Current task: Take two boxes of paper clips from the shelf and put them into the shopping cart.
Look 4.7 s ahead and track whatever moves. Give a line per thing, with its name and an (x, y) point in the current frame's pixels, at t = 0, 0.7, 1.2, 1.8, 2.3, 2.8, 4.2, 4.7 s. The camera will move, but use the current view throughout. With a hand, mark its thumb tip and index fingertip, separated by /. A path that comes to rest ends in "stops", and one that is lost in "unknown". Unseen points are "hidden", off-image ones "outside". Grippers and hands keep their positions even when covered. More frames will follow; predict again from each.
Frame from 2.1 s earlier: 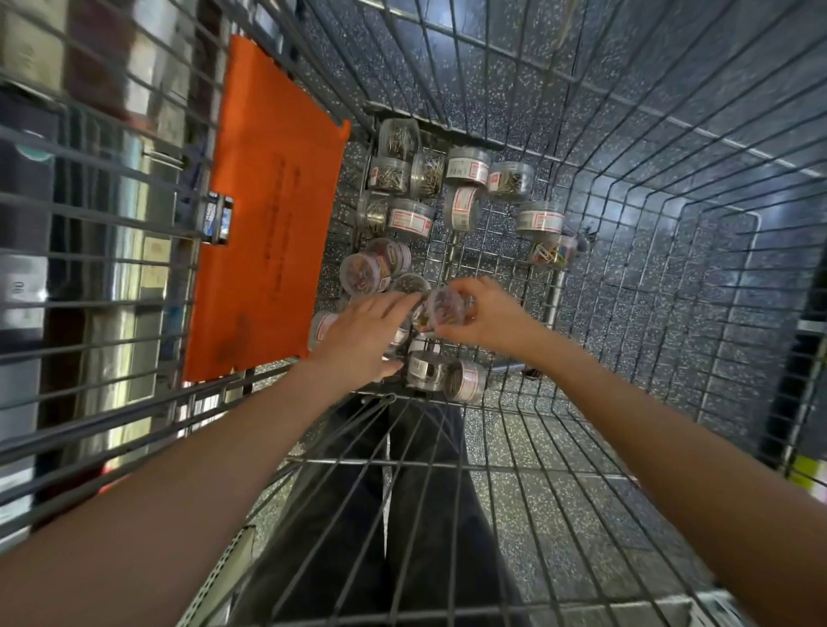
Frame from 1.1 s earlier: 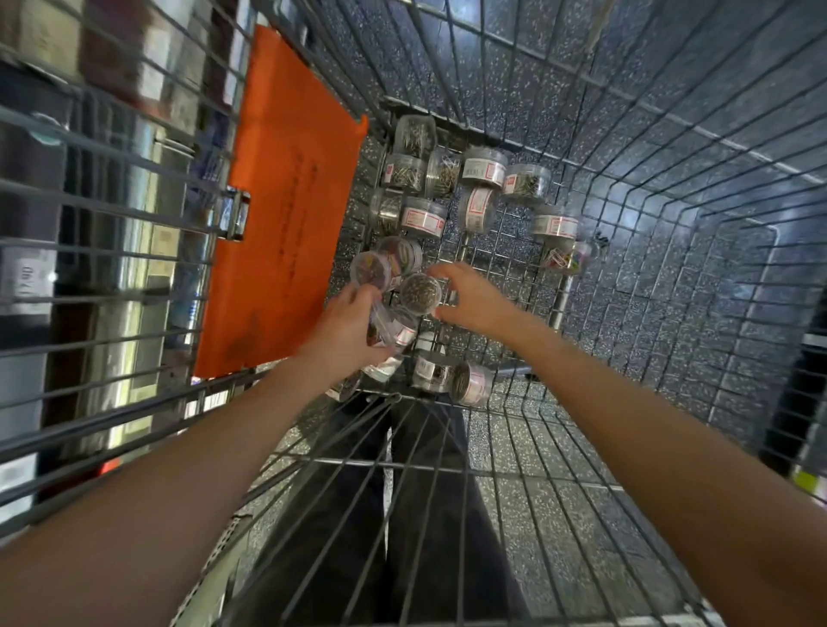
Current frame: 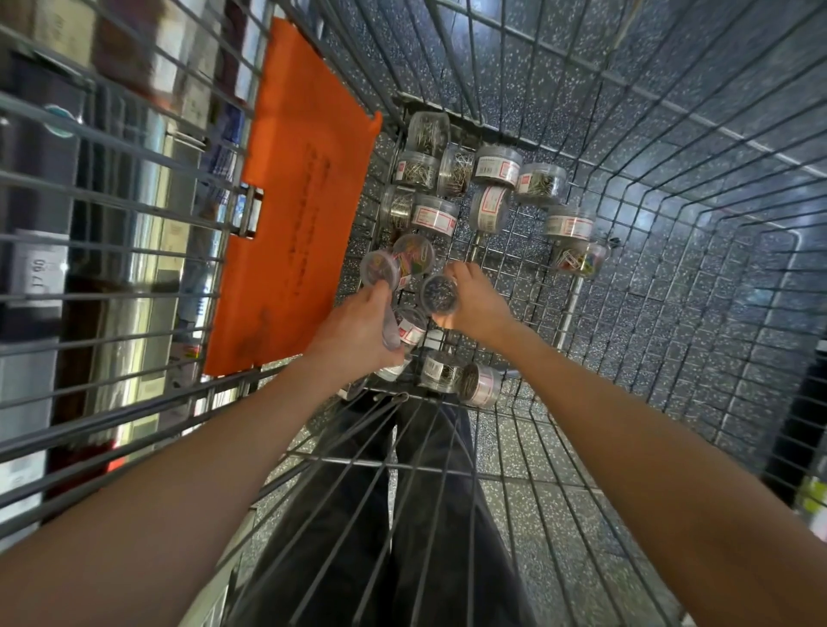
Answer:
clear tub of coloured paper clips: (390, 328) (412, 303) hidden hidden hidden hidden hidden hidden
clear tub of silver paper clips: (438, 293) (446, 288) (410, 306) (399, 310) (399, 307) (395, 325) (331, 339) (166, 435)
clear tub of coloured paper clips: (379, 269) (379, 269) (379, 269) (379, 269) (379, 269) (385, 269) (387, 264) (260, 349)
left hand: (407, 354)/(393, 299) (436, 347)/(406, 267) (431, 342)/(404, 273) (413, 340)/(391, 286) (412, 334)/(387, 287) (405, 351)/(383, 299) (350, 393)/(301, 311) (163, 528)/(91, 396)
right hand: (445, 324)/(445, 271) (436, 313)/(438, 264) (419, 323)/(414, 282) (425, 294)/(422, 238) (404, 288)/(379, 240) (392, 287)/(378, 242) (390, 307)/(370, 238) (265, 458)/(224, 240)

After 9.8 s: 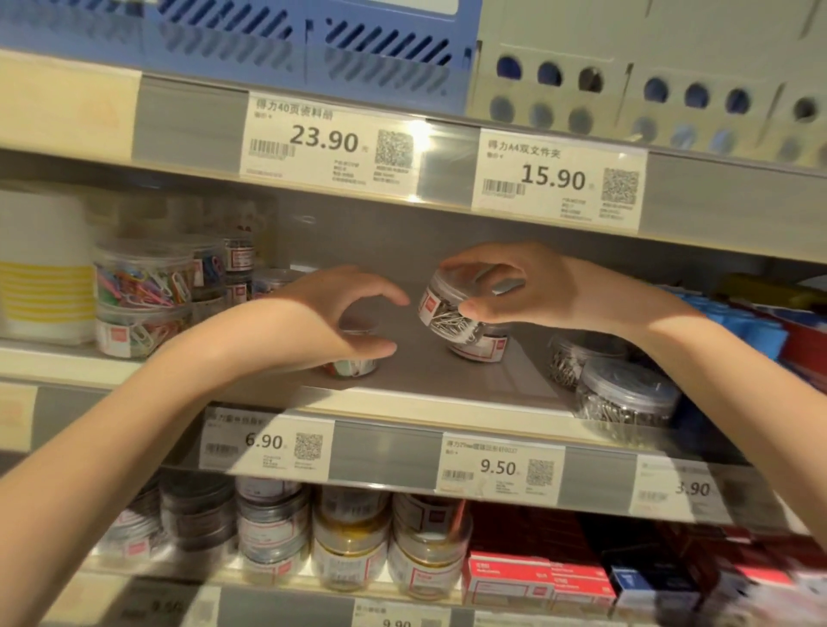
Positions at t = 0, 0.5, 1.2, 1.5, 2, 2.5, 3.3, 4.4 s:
clear tub of coloured paper clips: (351, 354) (351, 354) (351, 354) (351, 354) (351, 354) (335, 345) (310, 331) (240, 310)
clear tub of silver paper clips: (452, 308) (543, 305) (556, 302) (556, 320) (544, 335) (544, 335) (544, 335) hidden
left hand: (403, 347)/(423, 301) (493, 346)/(507, 302) (496, 350)/(519, 304) (493, 353)/(518, 305) (490, 345)/(513, 299) (442, 333)/(452, 293) (308, 332)/(317, 288) (228, 344)/(265, 343)
right hand: (452, 307)/(435, 266) (537, 306)/(515, 268) (543, 310)/(526, 273) (546, 324)/(529, 302) (583, 305)/(550, 312) (508, 320)/(474, 304) (415, 313)/(372, 302) (320, 321)/(277, 285)

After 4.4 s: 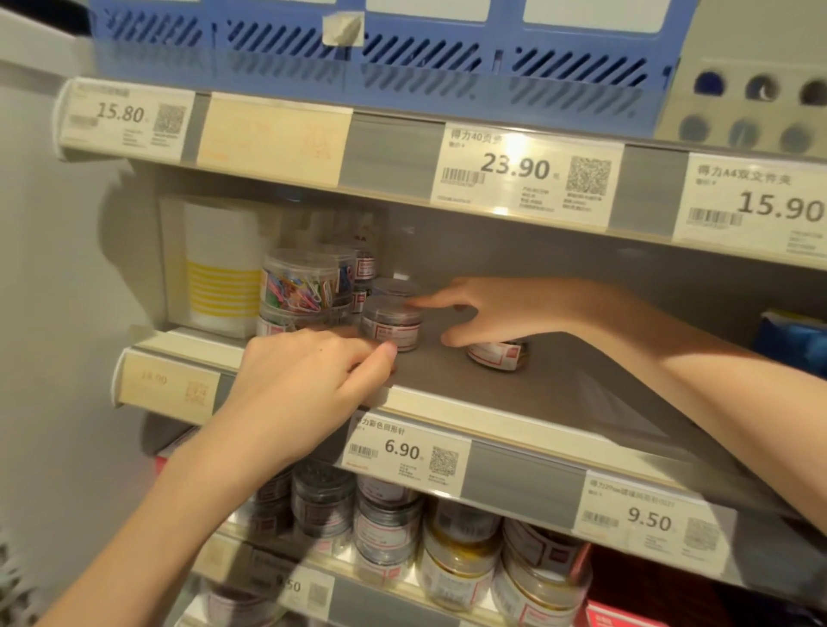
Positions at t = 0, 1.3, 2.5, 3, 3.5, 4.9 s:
clear tub of coloured paper clips: (392, 322) (376, 314) stops
clear tub of coloured paper clips: (498, 350) (498, 350) (399, 340) (379, 337) (359, 334) (365, 325)
left hand: (384, 354)/(392, 352) (385, 347)/(387, 357) (343, 345)/(333, 382) (344, 339)/(334, 377) (341, 341)/(329, 378) (405, 375)/(408, 356)
right hand: (441, 335)/(400, 296) (453, 327)/(426, 287) (448, 356)/(395, 314) unknown

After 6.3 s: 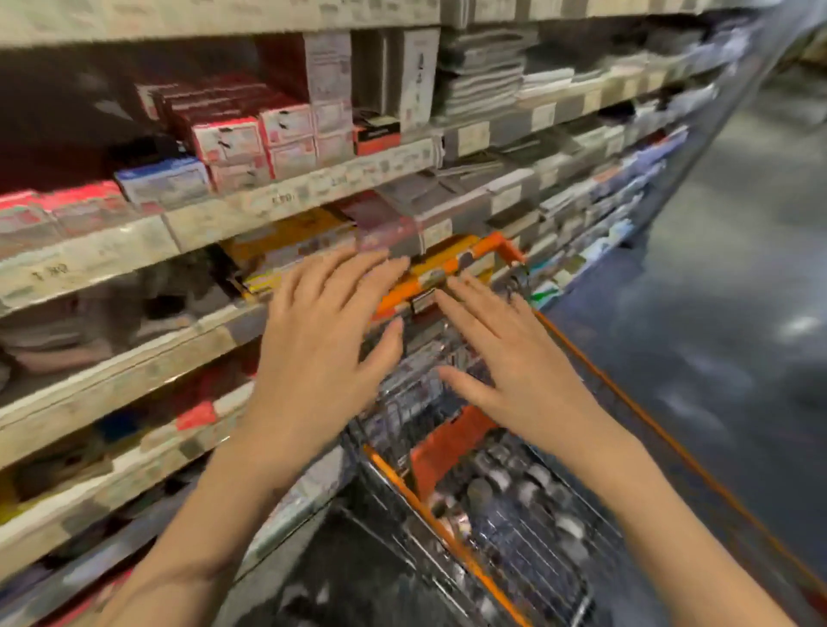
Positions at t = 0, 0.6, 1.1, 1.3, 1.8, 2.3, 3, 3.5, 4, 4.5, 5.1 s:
clear paper clip tub with red and white label: hidden (503, 478) (503, 478) (503, 478) (503, 478) (503, 478) (503, 478) (507, 489) (535, 542) stops
left hand: (397, 312)/(396, 259) (537, 412)/(543, 386) (517, 437)/(525, 425) (498, 469)/(510, 455) (486, 498)/(500, 475) (475, 505)/(479, 475) (479, 516)/(478, 487) (478, 523)/(475, 492) (482, 524)/(488, 492) (486, 525)/(485, 498) (495, 545)/(501, 517)
right hand: (434, 366)/(433, 288) (545, 459)/(560, 418) (524, 478)/(540, 451) (517, 497)/(531, 471) (511, 520)/(521, 495) (504, 505)/(513, 481) (500, 491)/(511, 475) (502, 499)/(511, 487) (526, 555)/(542, 546) (521, 561)/(534, 538) (519, 566)/(531, 539)

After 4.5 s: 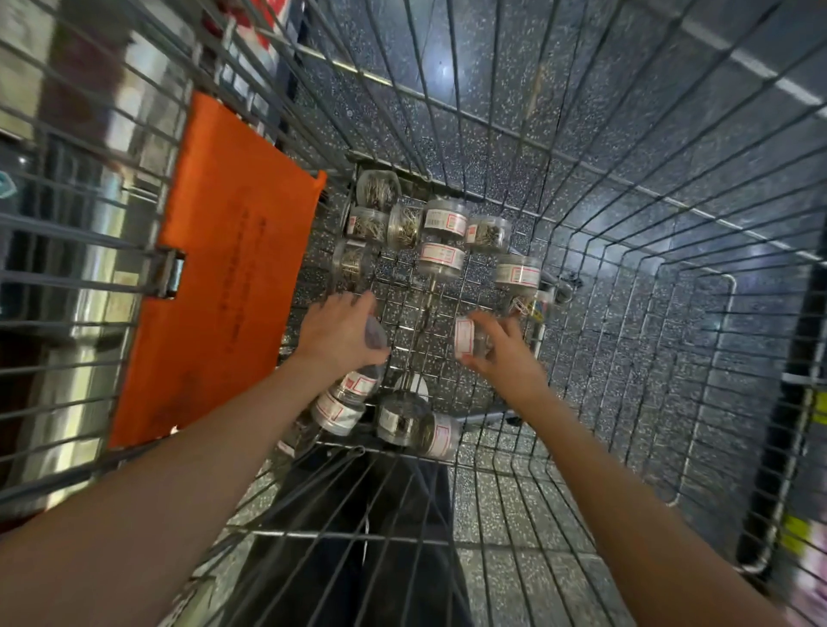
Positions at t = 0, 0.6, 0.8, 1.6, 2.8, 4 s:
clear paper clip tub with red and white label: (472, 337) (465, 338) (463, 340) (438, 345) (414, 345) (382, 324)
clear tub of bright coloured clips: (529, 306) (529, 306) (529, 306) (529, 306) (530, 304) (489, 297)
left hand: (392, 353)/(375, 309) (416, 374)/(411, 320) (429, 376)/(416, 303) (441, 372)/(432, 304) (420, 361)/(415, 298) (401, 341)/(382, 273)
right hand: (461, 360)/(468, 313) (461, 367)/(466, 317) (462, 365)/(463, 316) (434, 372)/(441, 298) (511, 313)/(540, 280) (476, 317)/(490, 267)

